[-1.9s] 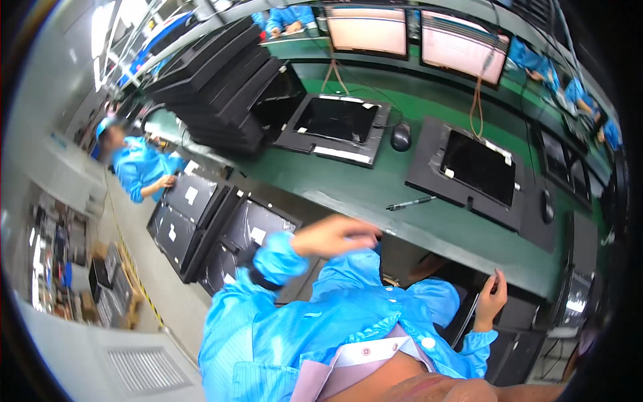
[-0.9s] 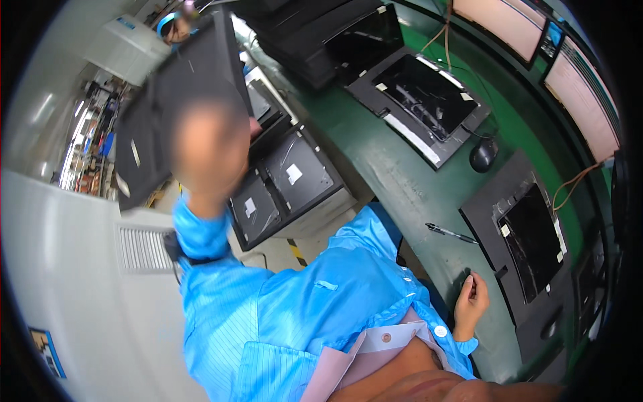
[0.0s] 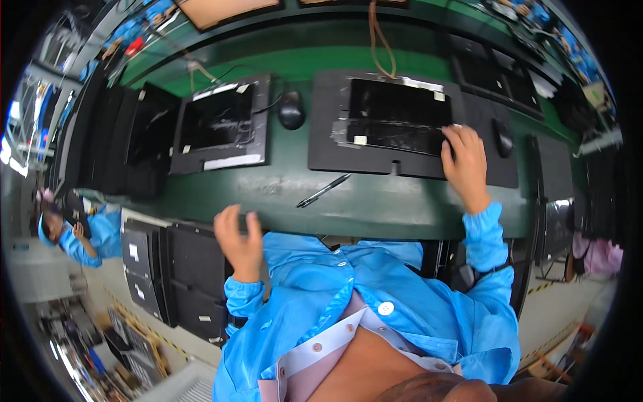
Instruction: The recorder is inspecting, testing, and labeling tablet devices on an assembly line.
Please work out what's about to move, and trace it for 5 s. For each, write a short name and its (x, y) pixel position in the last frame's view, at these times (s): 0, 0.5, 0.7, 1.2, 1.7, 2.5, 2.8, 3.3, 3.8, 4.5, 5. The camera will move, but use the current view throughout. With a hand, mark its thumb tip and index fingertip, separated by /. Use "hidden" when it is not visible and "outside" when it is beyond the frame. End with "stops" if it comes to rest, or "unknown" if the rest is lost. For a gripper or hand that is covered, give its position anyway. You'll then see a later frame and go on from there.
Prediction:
film-covered black tablet: (399, 118) (403, 125) (386, 141) (200, 262) (196, 266) stops
film-covered black tablet: (558, 226) (558, 226) (558, 226) (558, 226) (558, 226) (558, 226) (558, 226) (558, 226) (558, 226) (528, 179) (318, 153)
black cable with white plug: hidden (468, 138) (462, 143) (445, 156) (445, 156) (445, 156) (445, 156) (445, 156) (445, 156) (445, 156) (446, 148)
left hand: (254, 216)/(239, 207) (415, 155)/(418, 127) (384, 154)/(386, 142) (186, 271)/(190, 265) (210, 213)/(205, 208) (302, 204)/(302, 197) (303, 202)/(304, 195) (302, 200)/(303, 194) (293, 207)/(293, 200) (423, 203)/(445, 204) (298, 179)/(307, 175)
right hand: (449, 144)/(448, 131) (465, 142)/(470, 135) (489, 137)/(497, 95) (485, 134)/(488, 126) (508, 166)/(523, 161) (503, 149)/(516, 138) (496, 144)/(508, 129) (495, 141)/(502, 127) (534, 195)/(558, 194) (525, 236)/(528, 230) (441, 147)/(446, 151)

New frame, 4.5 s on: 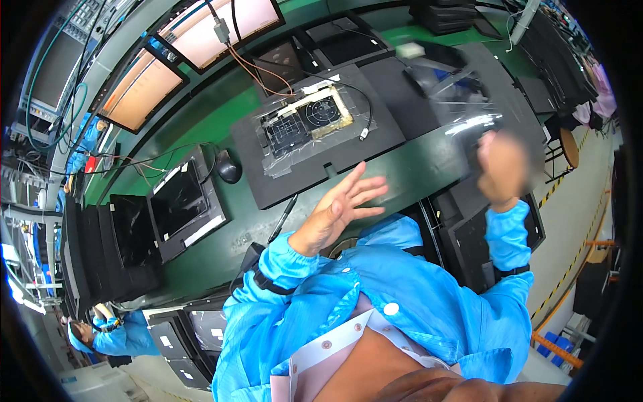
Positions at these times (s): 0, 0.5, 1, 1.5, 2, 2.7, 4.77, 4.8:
film-covered black tablet: (454, 100) (252, 194) (250, 198) (258, 195) (263, 188) (320, 123) (316, 118) (316, 118)
foam tray holding two tablets: (320, 52) (320, 52) (320, 52) (320, 52) (320, 52) (320, 52) (245, 64) (241, 67)
black cable with white plug: (365, 133) (368, 125) (293, 175) (304, 169) (317, 159) (373, 99) stops
left hand: (348, 187)/(377, 175) (253, 222)/(258, 215) (256, 225)/(263, 218) (266, 221)/(277, 207) (278, 214)/(287, 199) (312, 173)/(276, 138) (180, 123)/(179, 115) (179, 127)/(178, 117)
right hand: (484, 152)/(480, 144) (365, 126)/(373, 127) (302, 171)/(292, 168) (313, 166)/(307, 162) (325, 157)/(320, 155) (367, 106)/(359, 113) (329, 28)/(349, 22) (329, 26)/(352, 20)

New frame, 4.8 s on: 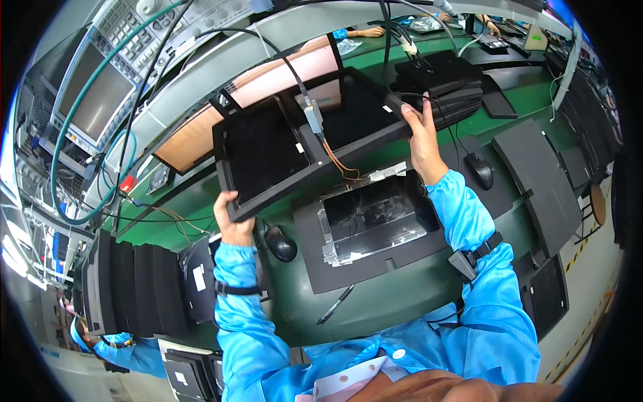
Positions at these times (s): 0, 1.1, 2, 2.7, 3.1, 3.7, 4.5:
foam tray holding two tablets: (309, 139) (318, 327) (550, 171) (541, 178) stops
gray-backed tablet with white label: (199, 280) (199, 280) (199, 280) (209, 275) (208, 274) (202, 279) (172, 284)
left hand: (234, 188)/(233, 176) (242, 395)/(245, 368) (440, 271)/(448, 254) (212, 300)/(200, 309) (213, 301)/(199, 309) (235, 296)/(220, 293) (198, 311)/(180, 326)
right hand: (404, 107)/(422, 98) (403, 257)/(378, 256) (572, 224)/(578, 230) (236, 231)/(238, 217) (239, 229)/(247, 210) (248, 245)/(245, 222) (252, 244)/(254, 232)

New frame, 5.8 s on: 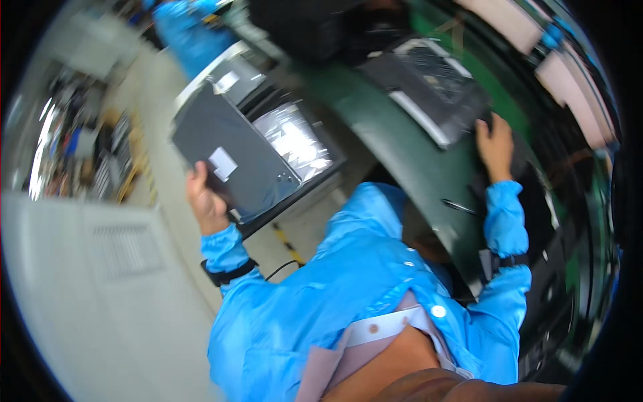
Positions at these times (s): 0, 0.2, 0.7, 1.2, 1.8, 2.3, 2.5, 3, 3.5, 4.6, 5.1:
gray-backed tablet with white label: (234, 153) (218, 191) (233, 189) (229, 181) stops
black computer mouse: (485, 126) (490, 124) (481, 130) (488, 134) stops
left hand: (199, 164)/(202, 157) (194, 196)/(196, 192) (227, 189)/(209, 185) (251, 153)/(245, 153) (246, 156)/(245, 155) (261, 171)/(251, 162) (265, 167)/(252, 161) (269, 166)/(254, 160) (274, 169)/(261, 159) (282, 173)/(268, 163) (456, 20)/outside
right hand: (481, 122)/(493, 113) (484, 124)/(495, 112) (477, 130)/(488, 119) (480, 134)/(493, 125) (483, 136)/(498, 128) (483, 138)/(495, 130) (483, 137)/(497, 128) (482, 138)/(495, 129) (492, 114)/(504, 102) unknown

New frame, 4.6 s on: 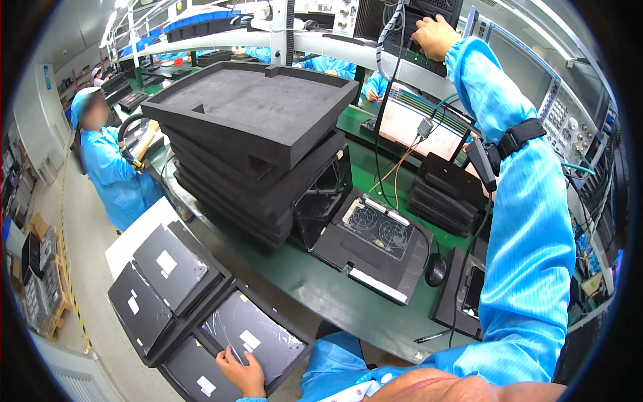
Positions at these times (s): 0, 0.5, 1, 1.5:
left hand: (246, 356)/(228, 348) (420, 208)/(424, 182) (410, 73)/(411, 51) (406, 74)/(411, 51)
right hand: (427, 46)/(419, 41) (418, 43)/(412, 42) stops

